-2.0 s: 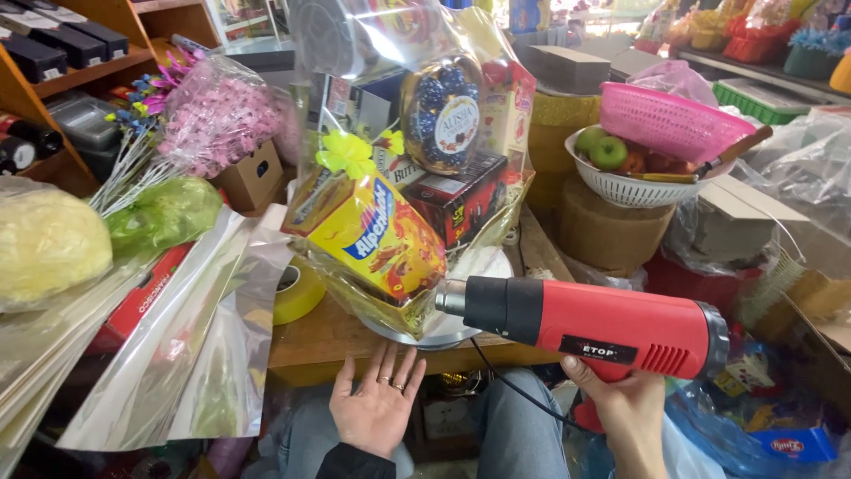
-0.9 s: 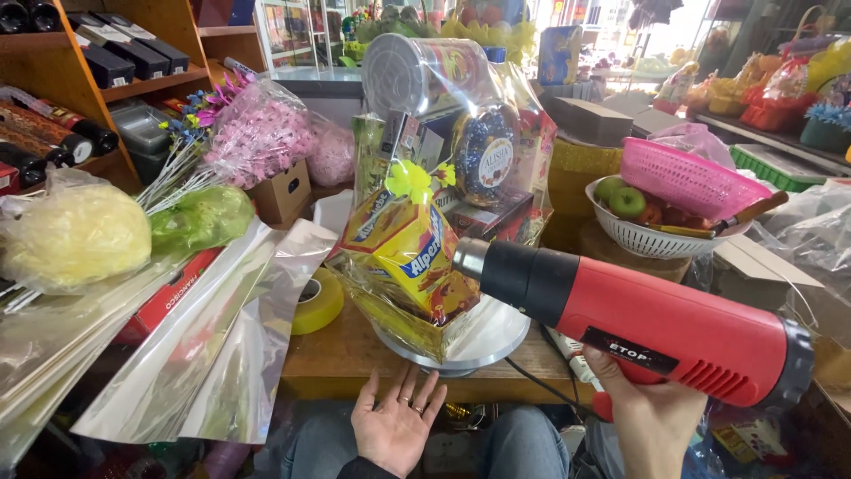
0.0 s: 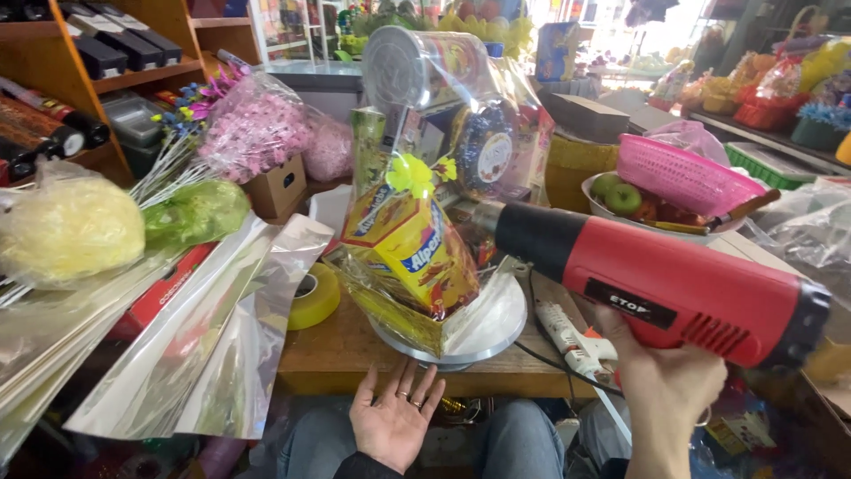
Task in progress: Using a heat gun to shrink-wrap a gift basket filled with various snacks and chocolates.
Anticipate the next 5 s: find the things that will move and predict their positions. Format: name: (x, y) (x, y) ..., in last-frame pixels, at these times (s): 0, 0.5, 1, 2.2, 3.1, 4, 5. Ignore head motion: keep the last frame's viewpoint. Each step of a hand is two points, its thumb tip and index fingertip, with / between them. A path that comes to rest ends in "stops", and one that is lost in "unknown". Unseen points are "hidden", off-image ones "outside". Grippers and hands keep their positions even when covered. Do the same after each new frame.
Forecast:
red and black heat gun: (645, 277) (637, 376) (594, 394) (605, 384) (622, 422) (606, 455) (618, 442)
plastic-wrapped gift basket: (439, 197) (437, 213) (435, 215) (437, 212) (438, 217) (460, 225) (475, 221)
left hand: (371, 365)/(406, 356) (377, 367)/(410, 360) (378, 368)/(412, 358) (382, 371)/(415, 361) (393, 368)/(421, 365) (423, 374)/(452, 367) (428, 374)/(457, 369)
right hand: (604, 302)/(655, 304) (602, 398)/(624, 391) (569, 420)/(580, 434) (574, 405)/(586, 410) (590, 446)/(598, 452) (570, 477)/outside (578, 463)/(576, 473)

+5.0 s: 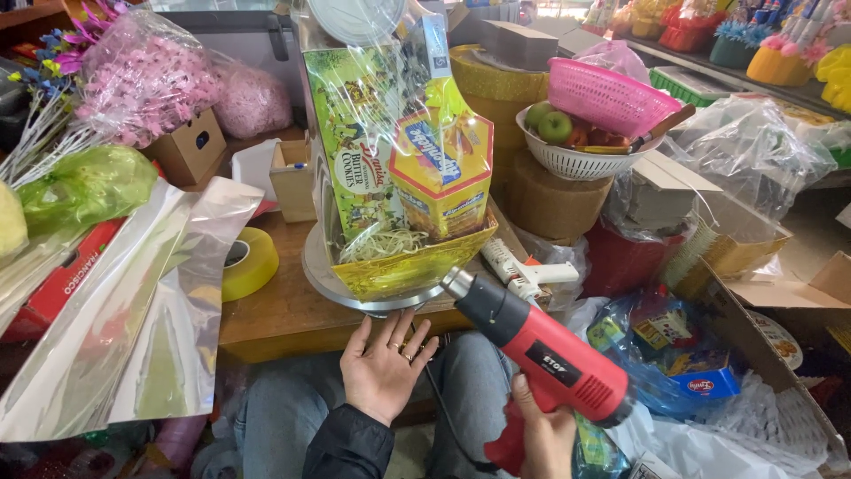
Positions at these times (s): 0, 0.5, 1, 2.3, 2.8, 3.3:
red and black heat gun: (552, 351) (621, 333) (631, 330) hidden hidden (706, 208)
plastic-wrapped gift basket: (399, 157) (393, 151) (392, 152) (376, 142) stops
left hand: (367, 319)/(399, 310) (365, 317)/(398, 309) (357, 318)/(389, 311) (341, 320)/(378, 311) stops
right hand: (518, 375)/(517, 385) (579, 352)/(589, 363) (590, 347)/(631, 333) unknown

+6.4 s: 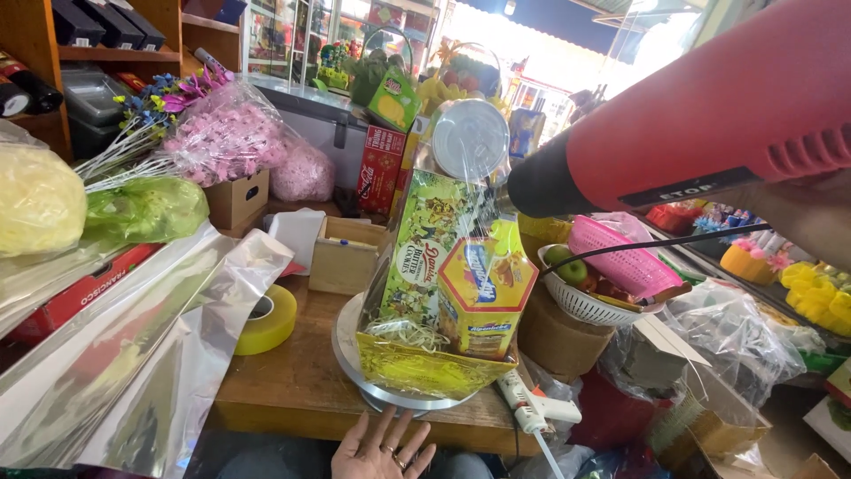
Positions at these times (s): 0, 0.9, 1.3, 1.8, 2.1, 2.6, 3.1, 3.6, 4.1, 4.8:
red and black heat gun: (698, 126) (679, 86) (736, 95) (729, 168) (736, 246) (705, 353) outside outside (606, 470) (618, 471)
plastic-wrapped gift basket: (452, 263) (450, 262) (449, 263) (433, 258) (429, 256) (432, 250) (428, 256) (423, 254) (410, 250) (414, 253)
round silver turntable: (407, 357) (404, 354) (410, 357) (417, 366) (418, 368) (422, 366) stops
left hand: (363, 408)/(398, 407) (366, 412)/(397, 408) (359, 412)/(396, 409) (348, 408)/(380, 408) (343, 406)/(375, 407) (340, 410)/(374, 404) (342, 414)/(374, 405) (340, 413)/(370, 407) stops
right hand: outside/(834, 101) (780, 13)/(725, 18) (719, 150)/(759, 64) (698, 218)/(776, 167) (826, 216)/(770, 186) (668, 387)/(749, 341) outside/(692, 468) outside outside/(599, 475) outside/(610, 471)

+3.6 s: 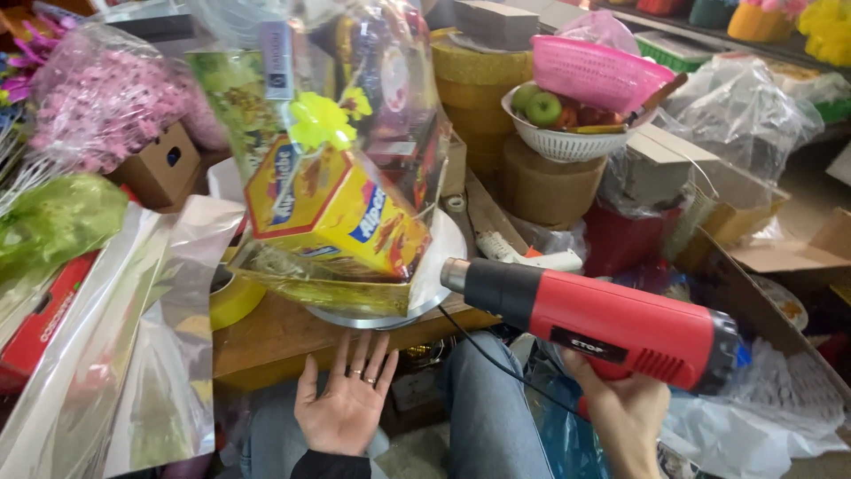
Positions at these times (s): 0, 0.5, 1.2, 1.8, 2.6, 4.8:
red and black heat gun: (601, 323) (587, 318) (598, 316) (635, 243) outside outside
left hand: (309, 354)/(348, 333) (308, 358)/(344, 333) (305, 358)/(341, 334) (291, 357)/(331, 335) (258, 342)/(307, 328) unknown
right hand: (566, 348)/(598, 333) (557, 345)/(581, 323) (560, 340)/(590, 317) (574, 273)/(659, 223) (489, 52)/(577, 0) outside

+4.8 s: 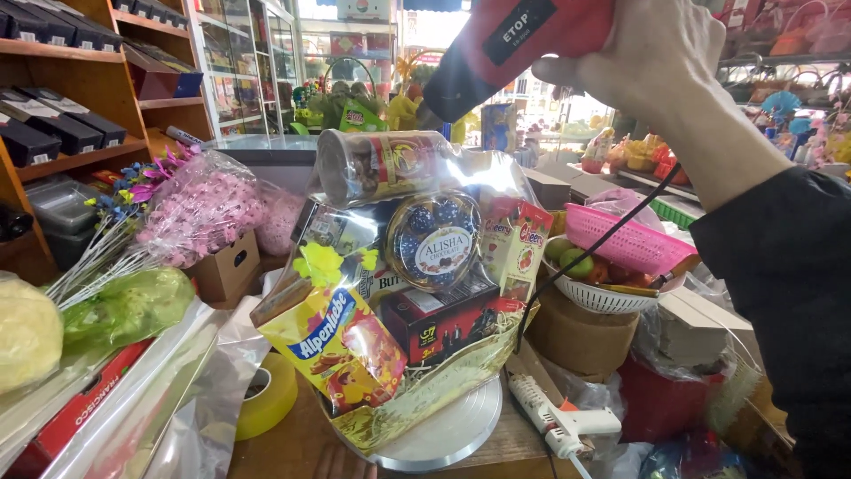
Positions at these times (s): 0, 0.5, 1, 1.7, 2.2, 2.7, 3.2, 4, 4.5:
red and black heat gun: (519, 33) (554, 54) (578, 77) (620, 184) (598, 194) (595, 233) (647, 218) (646, 219) (613, 363)
right hand: (539, 69)/outside (560, 85)/(622, 71) (581, 106)/(645, 78) (590, 229)/(660, 249) (569, 240)/(628, 245) (562, 276)/(637, 180) (619, 253)/(690, 257) (621, 254)/(682, 279) (588, 392)/(659, 330)

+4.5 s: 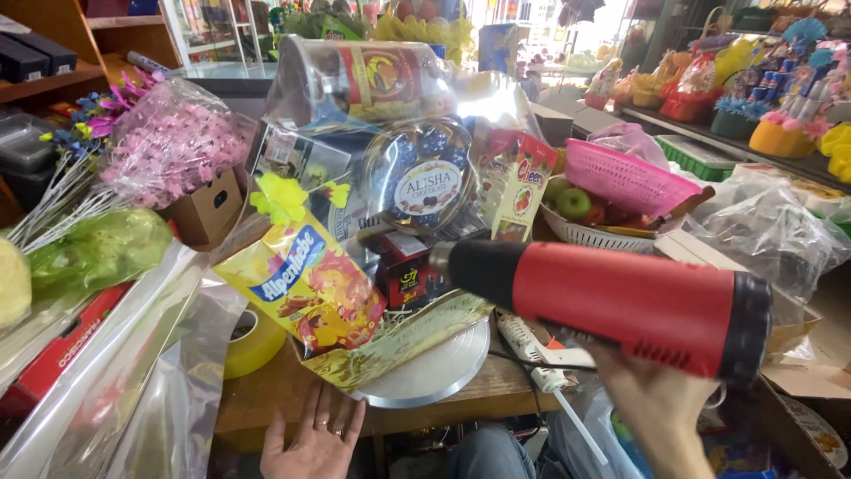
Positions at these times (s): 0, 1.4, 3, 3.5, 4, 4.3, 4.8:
red and black heat gun: (605, 299) (660, 278) outside (724, 56) (732, 73) (745, 122) (697, 283)
plastic-wrapped gift basket: (386, 216) (379, 217) hidden hidden (358, 225) (362, 225) (367, 216)
right hand: (577, 328)/(657, 266) (620, 300)/(665, 323) (617, 43)/(670, 27) (694, 104)/(748, 104) (706, 120)/(752, 122) (715, 168)/(765, 173) (679, 314)/(728, 315)

